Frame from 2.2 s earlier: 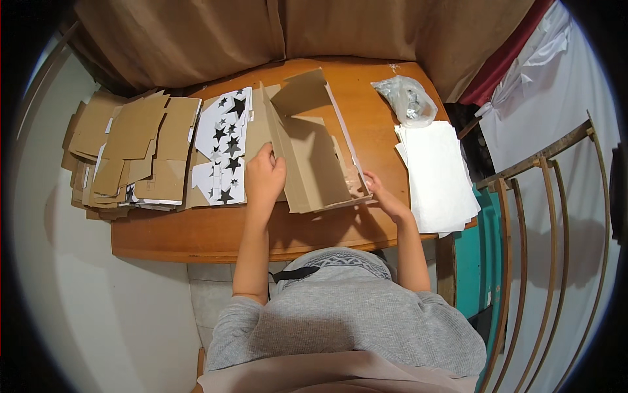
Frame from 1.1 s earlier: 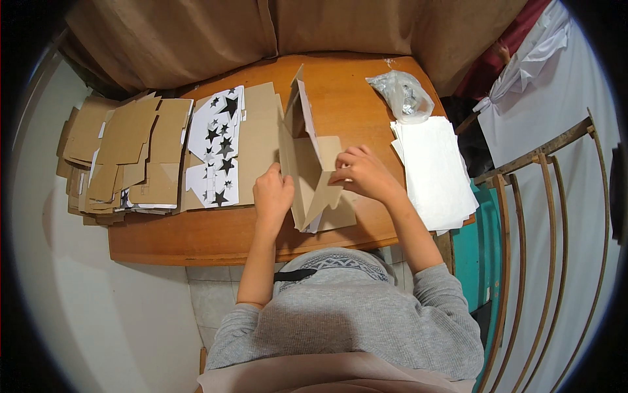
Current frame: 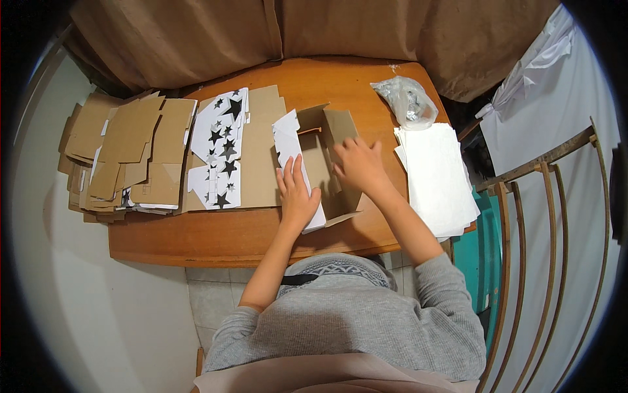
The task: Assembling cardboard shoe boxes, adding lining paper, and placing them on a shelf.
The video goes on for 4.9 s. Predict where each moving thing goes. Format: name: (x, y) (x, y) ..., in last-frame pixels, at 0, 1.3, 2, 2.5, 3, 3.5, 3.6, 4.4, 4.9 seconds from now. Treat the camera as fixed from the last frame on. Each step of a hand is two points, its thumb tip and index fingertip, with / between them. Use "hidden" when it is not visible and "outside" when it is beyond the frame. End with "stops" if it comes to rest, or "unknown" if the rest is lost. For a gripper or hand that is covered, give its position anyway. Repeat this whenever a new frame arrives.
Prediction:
star-patterned cardboard shoe box: (316, 167) (322, 177) (317, 177) (320, 176) (321, 177) stops
right hand: (331, 167)/(337, 155) (330, 208)/(327, 198) (328, 204)/(320, 182) (324, 201)/(326, 195) (331, 201)/(324, 189) (334, 132)/(331, 105) (330, 127)/(324, 101) (331, 158)/(320, 147) (371, 171)/(377, 157)

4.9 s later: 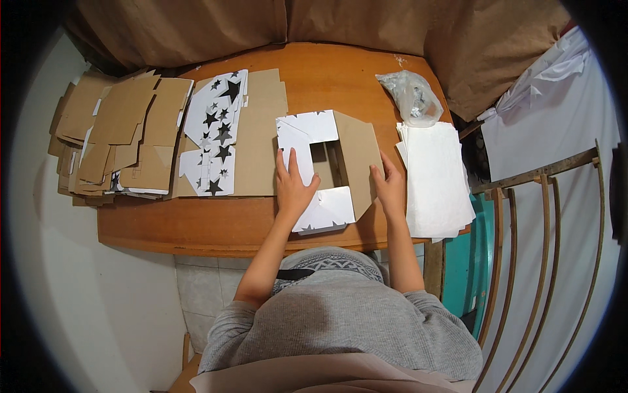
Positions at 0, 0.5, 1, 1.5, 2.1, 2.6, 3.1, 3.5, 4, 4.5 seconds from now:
right hand: (371, 165)/(378, 151) (324, 187)/(323, 161) (319, 190)/(321, 161) (320, 193)/(320, 162) (321, 202)/(319, 164) (326, 205)/(326, 172) (325, 202)/(330, 172) (323, 198)/(329, 169) (333, 190)/(340, 164) (337, 188)/(345, 173)

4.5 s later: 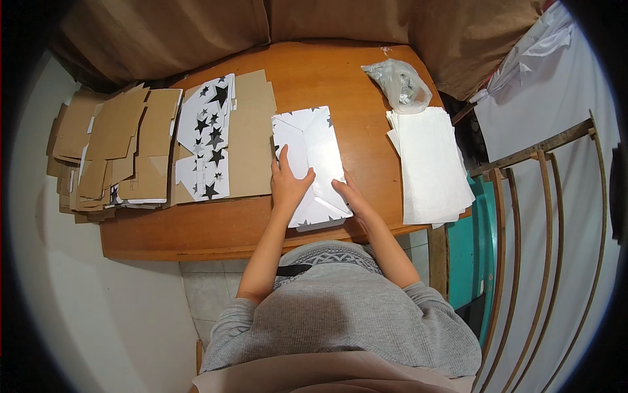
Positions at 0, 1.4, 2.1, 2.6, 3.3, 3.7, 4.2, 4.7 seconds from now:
star-patterned cardboard shoe box: (311, 167) (325, 148) stops
left hand: (309, 172)/(281, 146) (276, 171)/(270, 161) (276, 173)/(270, 171) (278, 158)/(268, 162) (281, 162)/(269, 158) (343, 187)/(332, 170) (341, 185)/(330, 182) (336, 182)/(326, 182)
right hand: (331, 182)/(339, 167) (385, 165)/(382, 155) (379, 170)/(385, 155) (379, 170)/(385, 156) (380, 173)/(385, 152) (378, 171)/(379, 147) (373, 178)/(363, 160) (374, 176)/(362, 169)

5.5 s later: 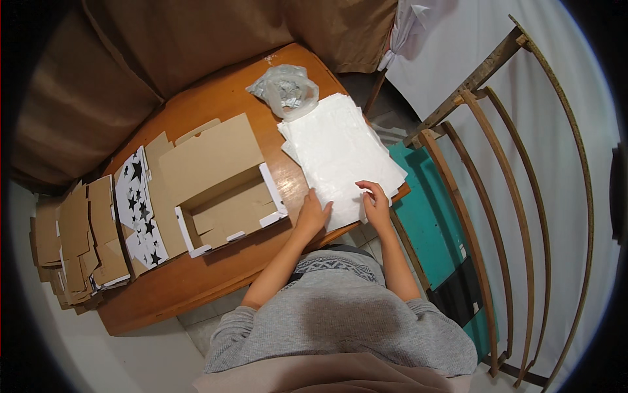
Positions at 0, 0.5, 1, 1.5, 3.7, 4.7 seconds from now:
white lining paper sheet: (341, 159) (342, 158) (346, 144) (283, 153) (231, 187) (232, 191)
left hand: (330, 203)/(312, 188) (320, 188)/(298, 177) (353, 194)/(353, 179) (248, 210)/(231, 193) (216, 215)/(219, 207) (221, 192)/(211, 169)
right hand: (365, 195)/(358, 183) (362, 186)/(354, 178) (344, 157)/(336, 154) (300, 181)/(284, 169) (266, 199)/(266, 187) (245, 178)/(226, 162)

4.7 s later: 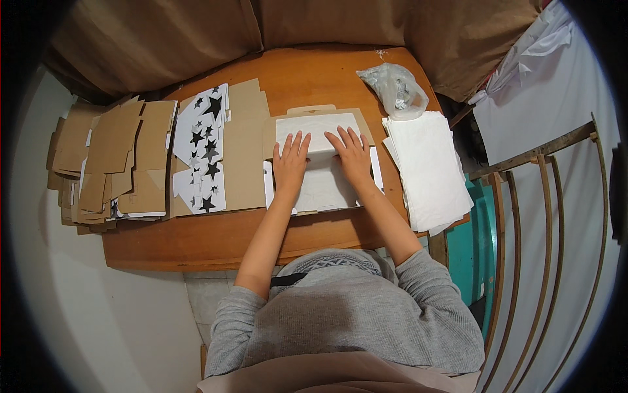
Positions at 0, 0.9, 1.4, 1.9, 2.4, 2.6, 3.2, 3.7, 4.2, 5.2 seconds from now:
small silica gel packet: hidden hidden hidden hidden hidden hidden (389, 106) (391, 124) (337, 172) (337, 172)
left hand: (306, 160)/(308, 135) (313, 155)/(311, 135) (304, 159)/(305, 142) (324, 157)/(321, 147) (396, 166)/(395, 162) (391, 156)/(389, 153) (378, 160)/(376, 158) (375, 156)/(373, 153) (297, 176)/(298, 174) (283, 168)/(271, 147)
right hand: (337, 156)/(328, 133) (329, 157)/(324, 134) (331, 156)/(325, 140) (379, 167)/(379, 154) (404, 171)/(403, 167) (405, 141)/(404, 138) (388, 110)/(391, 98) (394, 117)/(389, 116) (364, 137)/(360, 126) (358, 149)/(366, 125)

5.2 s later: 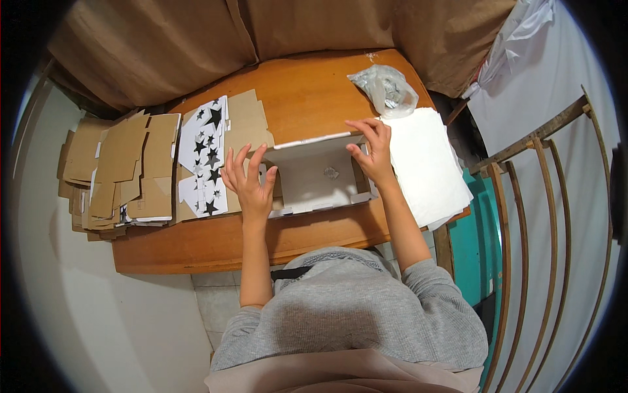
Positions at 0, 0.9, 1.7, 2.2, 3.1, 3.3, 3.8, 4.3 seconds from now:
star-patterned cardboard shoe box: (314, 175) (317, 172) (317, 172) (317, 171) (323, 178) (326, 181) (313, 175) (264, 250)
left hand: (275, 167)/(263, 148) (292, 200)/(292, 187) (302, 203)/(300, 187) (316, 201)/(311, 185) (298, 195)/(306, 184) (295, 187)/(297, 174) (303, 206)/(278, 186) (291, 293)/(238, 282)
right hand: (345, 145)/(352, 123) (347, 192)/(344, 183) (343, 195)/(338, 183) (330, 198)/(330, 183) (350, 176)/(364, 168) (351, 190)/(362, 179) (344, 207)/(349, 170) (317, 261)/(296, 214)

